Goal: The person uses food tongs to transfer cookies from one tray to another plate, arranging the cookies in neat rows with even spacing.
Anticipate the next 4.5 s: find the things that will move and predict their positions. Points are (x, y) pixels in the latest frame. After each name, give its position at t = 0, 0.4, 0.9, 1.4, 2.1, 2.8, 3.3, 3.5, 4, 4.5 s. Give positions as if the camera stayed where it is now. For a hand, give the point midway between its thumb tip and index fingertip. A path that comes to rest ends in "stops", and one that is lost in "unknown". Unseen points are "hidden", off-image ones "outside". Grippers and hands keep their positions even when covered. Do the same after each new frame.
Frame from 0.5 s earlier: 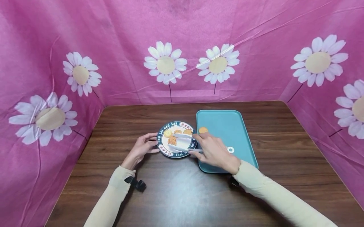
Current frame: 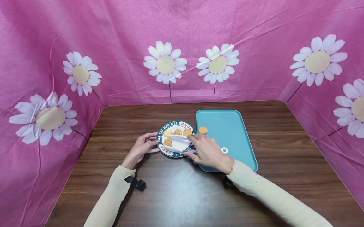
white food tongs: (188, 146) (186, 146) (185, 146) (190, 143) (210, 134) (222, 133) stops
right hand: (189, 147) (187, 147) (187, 147) (191, 144) (212, 135) (224, 135) (226, 137) stops

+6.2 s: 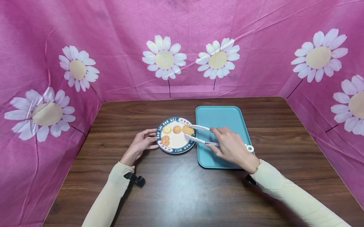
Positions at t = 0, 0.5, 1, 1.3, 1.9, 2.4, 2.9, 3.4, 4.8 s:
white food tongs: (209, 137) (202, 140) (197, 143) (195, 142) (194, 143) (201, 140) (219, 135) (238, 133) (270, 129)
round golden cookie: (189, 131) (182, 136) (177, 139) stops
right hand: (212, 138) (204, 142) (199, 145) (198, 145) (197, 144) (203, 141) (222, 136) (244, 133) (276, 134)

